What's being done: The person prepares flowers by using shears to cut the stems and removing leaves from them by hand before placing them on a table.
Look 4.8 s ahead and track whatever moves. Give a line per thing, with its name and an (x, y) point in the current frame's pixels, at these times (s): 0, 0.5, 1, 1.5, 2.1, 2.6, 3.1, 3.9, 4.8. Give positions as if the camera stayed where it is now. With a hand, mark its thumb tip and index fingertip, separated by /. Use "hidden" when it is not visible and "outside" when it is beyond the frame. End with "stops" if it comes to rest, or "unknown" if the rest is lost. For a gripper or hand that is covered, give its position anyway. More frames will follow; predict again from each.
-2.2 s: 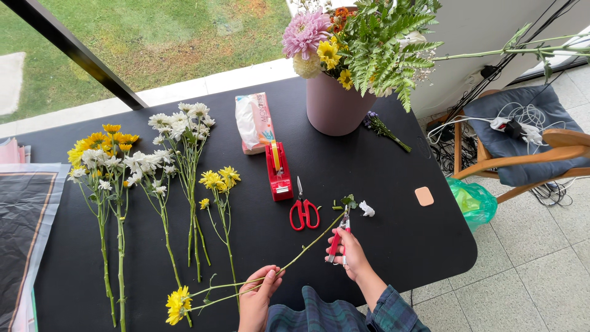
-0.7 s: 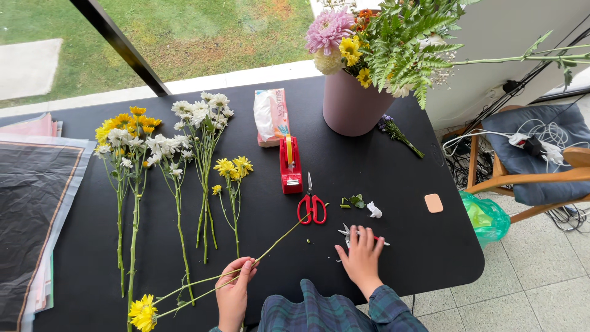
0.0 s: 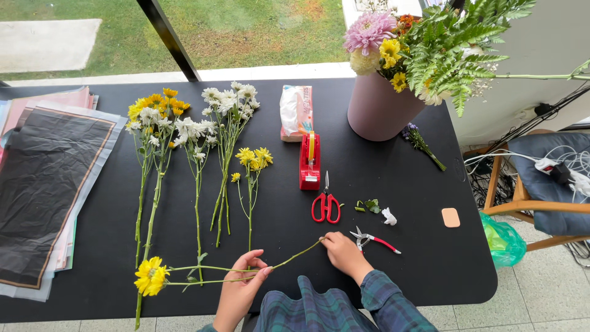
yellow flower stem with two large blooms: (226, 270) (206, 279) (308, 272) (319, 281) (321, 282) (153, 181) (122, 161) (139, 163) (137, 177)
yellow flower stem with small blooms and a side bud: (250, 214) (250, 214) (250, 214) (250, 214) (250, 214) (250, 214) (250, 214) (250, 214) (263, 208)
left hand: (268, 271)/(264, 254) (255, 278)/(257, 258) (290, 283)/(303, 266) (287, 262)/(307, 244) (273, 259)/(281, 251) (175, 236)/(182, 237) (132, 188)/(140, 186) (149, 187)/(150, 188) (180, 235)/(178, 220)
right hand: (331, 245)/(320, 240) (349, 231)/(341, 226) (326, 282)/(318, 260) (326, 290)/(325, 286) (348, 279)/(344, 280) (254, 253)/(252, 232) (247, 261)/(256, 240) (251, 258)/(265, 242) (282, 250)/(283, 243)

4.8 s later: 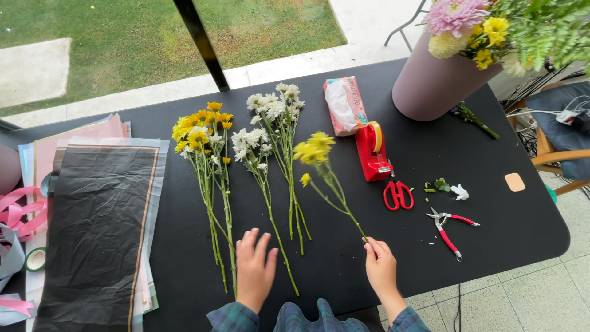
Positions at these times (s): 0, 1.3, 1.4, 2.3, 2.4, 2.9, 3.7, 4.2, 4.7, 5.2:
yellow flower stem with small blooms and a side bud: (346, 208) (388, 271) (392, 271) (404, 267) (404, 268) (390, 273) (401, 260) (400, 256) (391, 248) (391, 248)
crumpled white tissue: (460, 192) (453, 193) (448, 198) (439, 229) (439, 225) (461, 193) (465, 199) (458, 201) (451, 210) (439, 232)
left hand: (274, 251)/(269, 237) (398, 267)/(393, 268) (401, 268)/(395, 267) (414, 263)/(409, 264) (413, 264)/(408, 266) (400, 267)/(395, 267) (405, 257)/(407, 254) (401, 256)/(402, 253) (394, 252)/(398, 241) (391, 254)/(398, 239)
right hand: (369, 246)/(365, 239) (456, 205)/(450, 192) (452, 207)/(446, 198) (442, 227)/(438, 223) (445, 220)/(439, 219) (470, 195)/(462, 189) (437, 245)/(446, 219) (465, 209)/(456, 198) (454, 216)/(449, 203) (443, 239)/(440, 231)

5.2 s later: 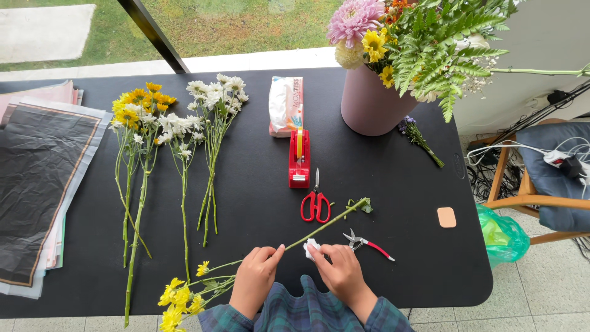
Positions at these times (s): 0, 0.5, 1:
crumpled white tissue: (311, 247) (328, 230) (350, 220)
right hand: (317, 255)/(310, 246) (339, 237)/(329, 228) (354, 225)/(350, 219)

